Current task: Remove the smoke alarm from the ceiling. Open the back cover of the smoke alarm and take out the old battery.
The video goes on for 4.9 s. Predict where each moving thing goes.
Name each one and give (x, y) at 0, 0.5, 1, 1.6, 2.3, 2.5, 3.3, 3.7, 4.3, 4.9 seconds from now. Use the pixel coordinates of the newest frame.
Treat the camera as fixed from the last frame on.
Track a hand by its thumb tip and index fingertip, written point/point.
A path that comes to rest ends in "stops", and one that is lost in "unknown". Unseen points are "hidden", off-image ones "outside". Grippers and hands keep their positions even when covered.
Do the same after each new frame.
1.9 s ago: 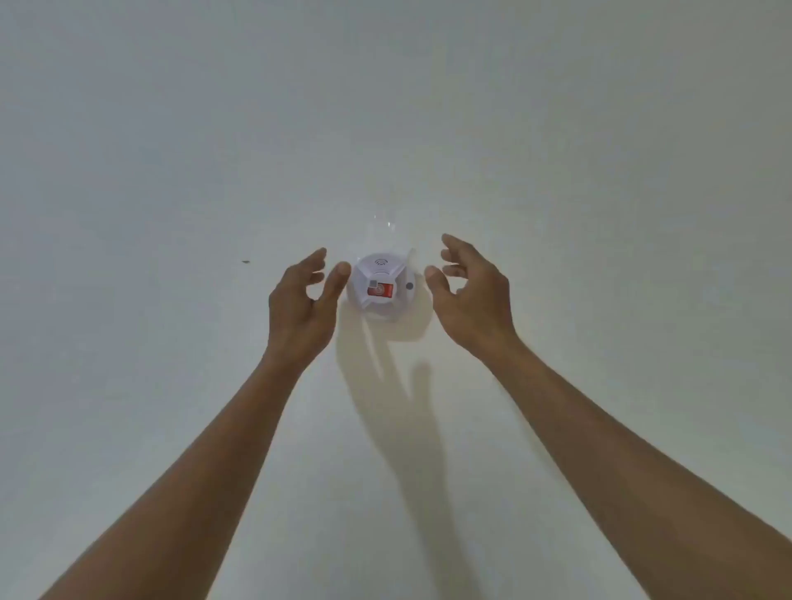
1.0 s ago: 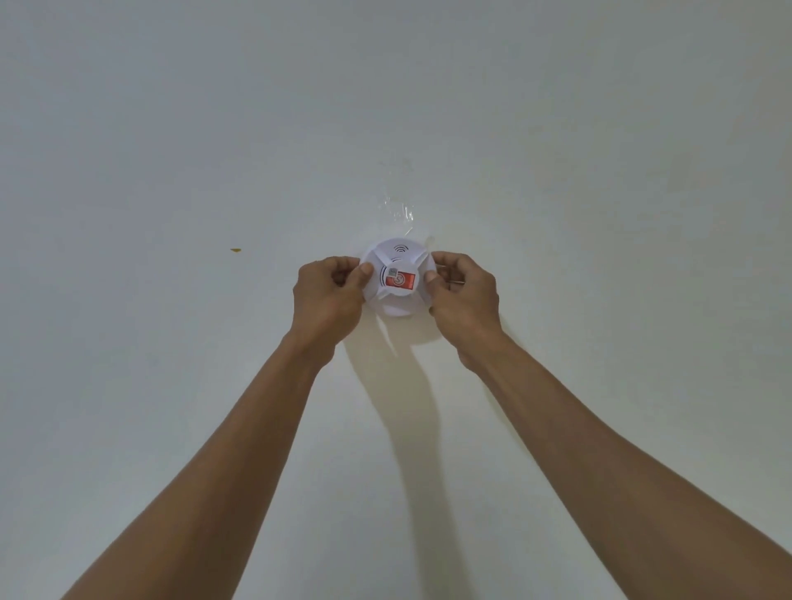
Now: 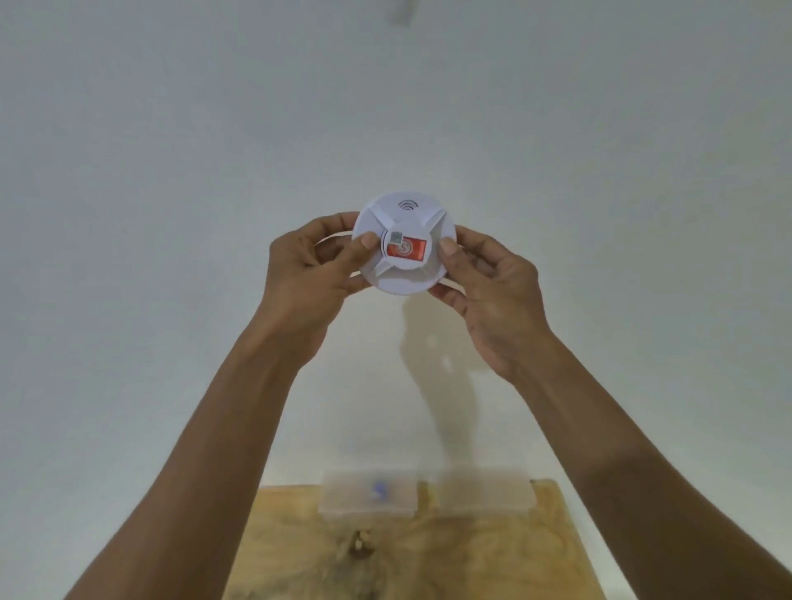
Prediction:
round white smoke alarm: (403, 242) (396, 460) outside outside outside outside outside outside outside outside
left hand: (371, 234)/(370, 221) (373, 466)/(371, 445) outside/(397, 588) outside outside outside outside outside outside outside
right hand: (446, 245)/(444, 234) (423, 475)/(417, 453) outside/(437, 599) outside outside outside outside outside (416, 590)/(429, 553) (419, 590)/(432, 552)

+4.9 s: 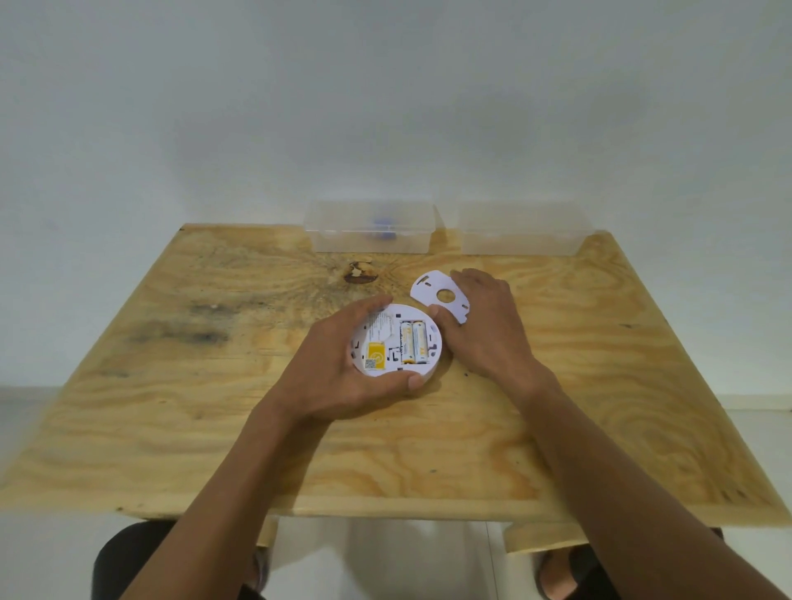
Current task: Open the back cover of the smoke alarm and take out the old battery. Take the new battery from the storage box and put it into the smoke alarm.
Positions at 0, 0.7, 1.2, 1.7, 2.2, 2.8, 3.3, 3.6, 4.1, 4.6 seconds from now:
round white smoke alarm: (396, 343) (390, 344) (389, 343) (392, 344) (396, 343) (396, 343) (398, 343) (398, 343) (396, 366) (396, 366)
white AA battery: (407, 341) (407, 348) (408, 352) (405, 302) hidden hidden hidden (485, 343) hidden hidden
white AA battery: (421, 341) hidden hidden hidden (422, 346) (419, 346) (453, 318) (484, 316) hidden hidden
left hand: (421, 375)/(391, 294) (421, 374)/(393, 300) (420, 376)/(394, 298) (420, 373)/(399, 296) (419, 380)/(392, 298) (421, 380)/(393, 300) (419, 381)/(392, 302) (419, 382)/(392, 301) (462, 261)/(430, 221) (492, 239)/(490, 206)
right hand: (436, 302)/(453, 271) (407, 348)/(402, 335) (409, 359)/(395, 339) (400, 308)/(396, 301) (418, 314)/(415, 322) (411, 308)/(425, 314) (452, 271)/(433, 276) (479, 273)/(467, 289) (545, 234)/(530, 251) (568, 225)/(544, 249)

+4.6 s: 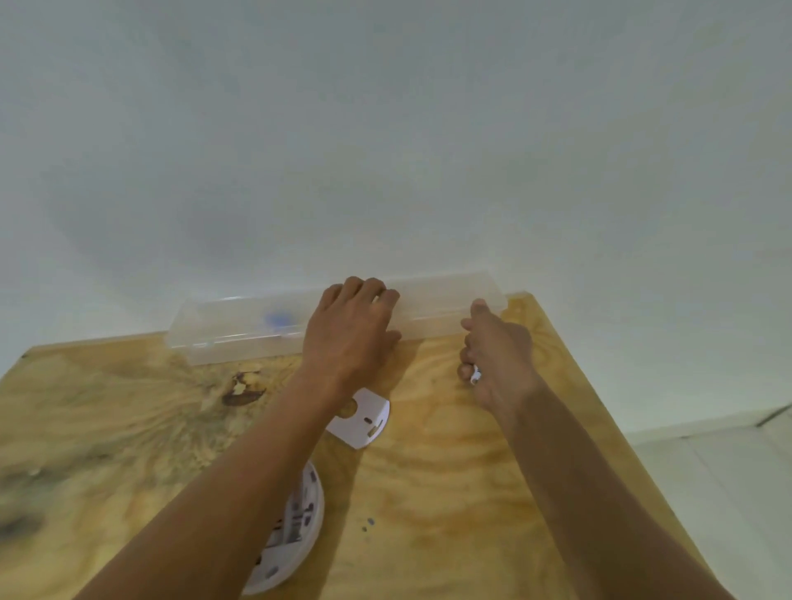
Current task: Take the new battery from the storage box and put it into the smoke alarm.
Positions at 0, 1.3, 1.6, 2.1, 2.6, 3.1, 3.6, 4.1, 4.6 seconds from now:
clear plastic lidded box: (439, 307) (448, 292) (447, 294) (449, 293) (450, 297) (444, 304) (436, 304) (427, 306) (427, 306)
left hand: (398, 326)/(392, 288) (398, 339)/(389, 258) (406, 344)/(382, 238) (409, 342)/(381, 242) (398, 342)/(378, 264) (390, 345)/(378, 315) (394, 319)/(387, 312) (294, 340)/(285, 282) (210, 358)/(196, 314)
right hand: (477, 302)/(459, 328) (390, 280)/(399, 279) (387, 274)/(401, 285) (402, 292)/(405, 308) (453, 276)/(452, 250) (464, 308)/(467, 294) (468, 314)/(472, 303) (338, 333)/(332, 336) (288, 325)/(274, 347)

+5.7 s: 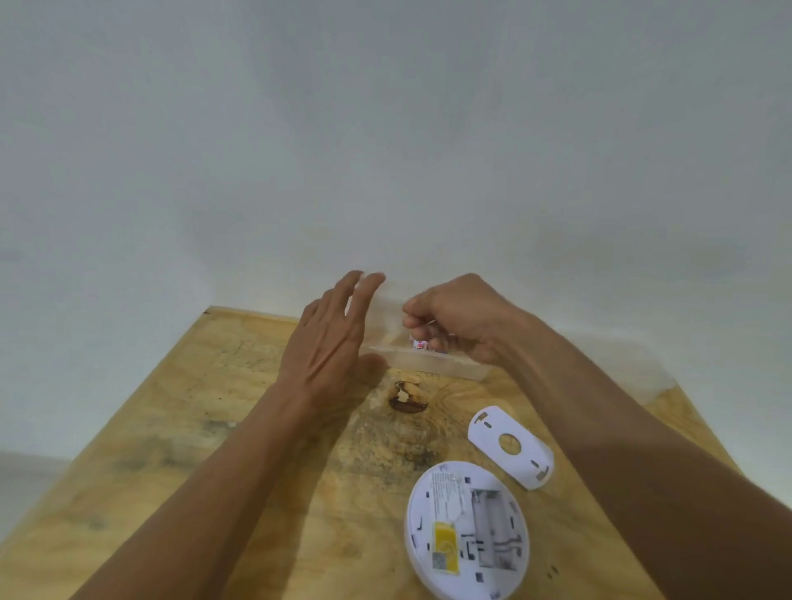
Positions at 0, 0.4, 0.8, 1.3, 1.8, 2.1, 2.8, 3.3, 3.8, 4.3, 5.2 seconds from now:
round white smoke alarm: (467, 532) (467, 532) (467, 532) (467, 532) (467, 532) (467, 532) (467, 532) (467, 532) (452, 520) (447, 520) (445, 517)
blue AA battery: (422, 344) hidden hidden hidden hidden hidden (562, 416) (598, 458) (557, 457) (512, 544) (514, 543)
blue AA battery: hidden hidden hidden hidden hidden hidden (590, 435) (634, 494) hidden hidden hidden
clear plastic lidded box: (402, 334) (423, 326) (424, 324) (424, 333) (421, 342) (425, 343) stops
left hand: (381, 360)/(377, 273) (387, 355)/(373, 263) (389, 357)/(372, 263) (389, 358)/(370, 267) (382, 364)/(373, 316) (393, 349)/(379, 331) (387, 350)/(381, 332) (399, 352)/(388, 319) (482, 571)/(453, 444) outside/(473, 471) outside/(457, 467)
right hand: (410, 309)/(406, 316) (395, 321)/(422, 358) (390, 320)/(420, 361) (476, 297)/(482, 278) (464, 355)/(468, 324) (466, 350)/(468, 334) (531, 394)/(528, 395) (581, 437)/(565, 433) (564, 433)/(555, 437) (495, 540)/(491, 514) (480, 551)/(470, 536)

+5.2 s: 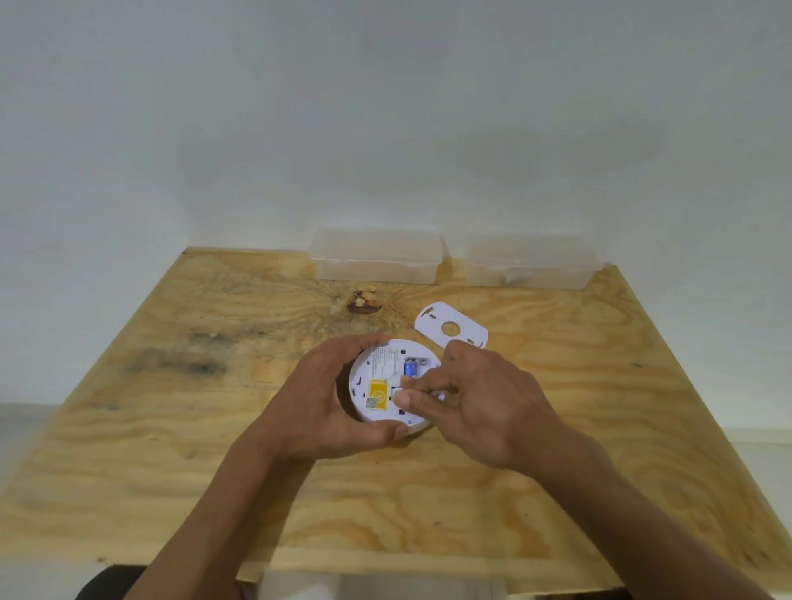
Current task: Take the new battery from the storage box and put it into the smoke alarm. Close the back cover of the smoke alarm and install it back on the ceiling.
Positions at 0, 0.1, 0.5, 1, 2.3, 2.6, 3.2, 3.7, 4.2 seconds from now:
white back cover plate: (450, 328) (450, 328) (450, 328) (450, 328) (450, 328) (448, 325) (457, 311) (418, 360) (401, 369)
blue AA battery: (411, 370) (413, 381) (411, 389) (411, 389) (411, 389) (411, 389) (411, 389) (411, 389) hidden
blue AA battery: hidden hidden (490, 356) (424, 367) (425, 390) (425, 390) (425, 390) (425, 390) hidden
left hand: (406, 427)/(391, 339) (407, 427)/(392, 338) (405, 426)/(389, 336) (407, 425)/(395, 343) (405, 425)/(391, 341) (417, 426)/(397, 340) (412, 431)/(393, 339) (416, 428)/(406, 352) (414, 429)/(406, 346)
right hand: (396, 386)/(400, 386) (407, 371)/(404, 384) (474, 346)/(480, 324) (407, 346)/(415, 332) (435, 328)/(435, 330) (433, 329)/(468, 311) (452, 311)/(465, 290) (412, 385)/(414, 340) (395, 401)/(387, 354)

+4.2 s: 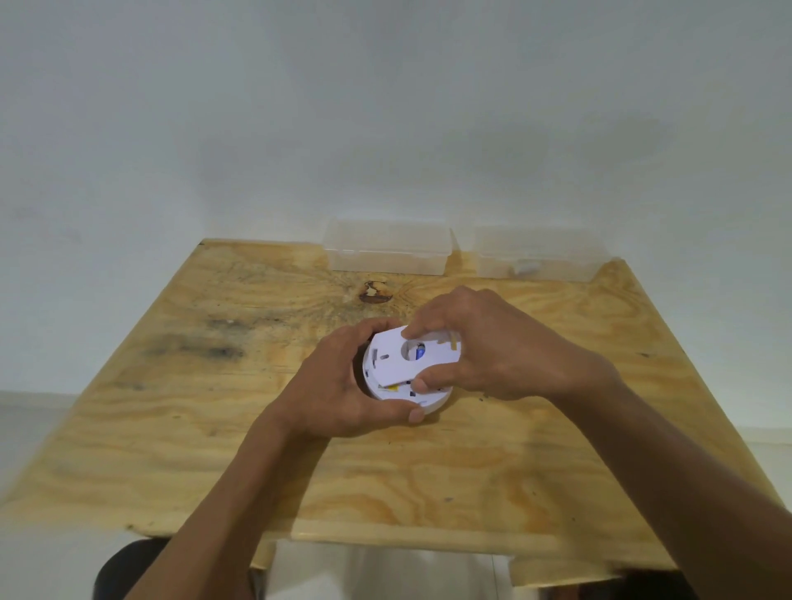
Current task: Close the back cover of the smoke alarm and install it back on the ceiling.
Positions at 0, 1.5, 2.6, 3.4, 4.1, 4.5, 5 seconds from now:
right hand: (409, 382)/(401, 338) (414, 383)/(401, 319) (408, 388)/(392, 331) (405, 391)/(395, 333) (403, 388)/(392, 342) (402, 386)/(386, 363) (406, 385)/(388, 368)

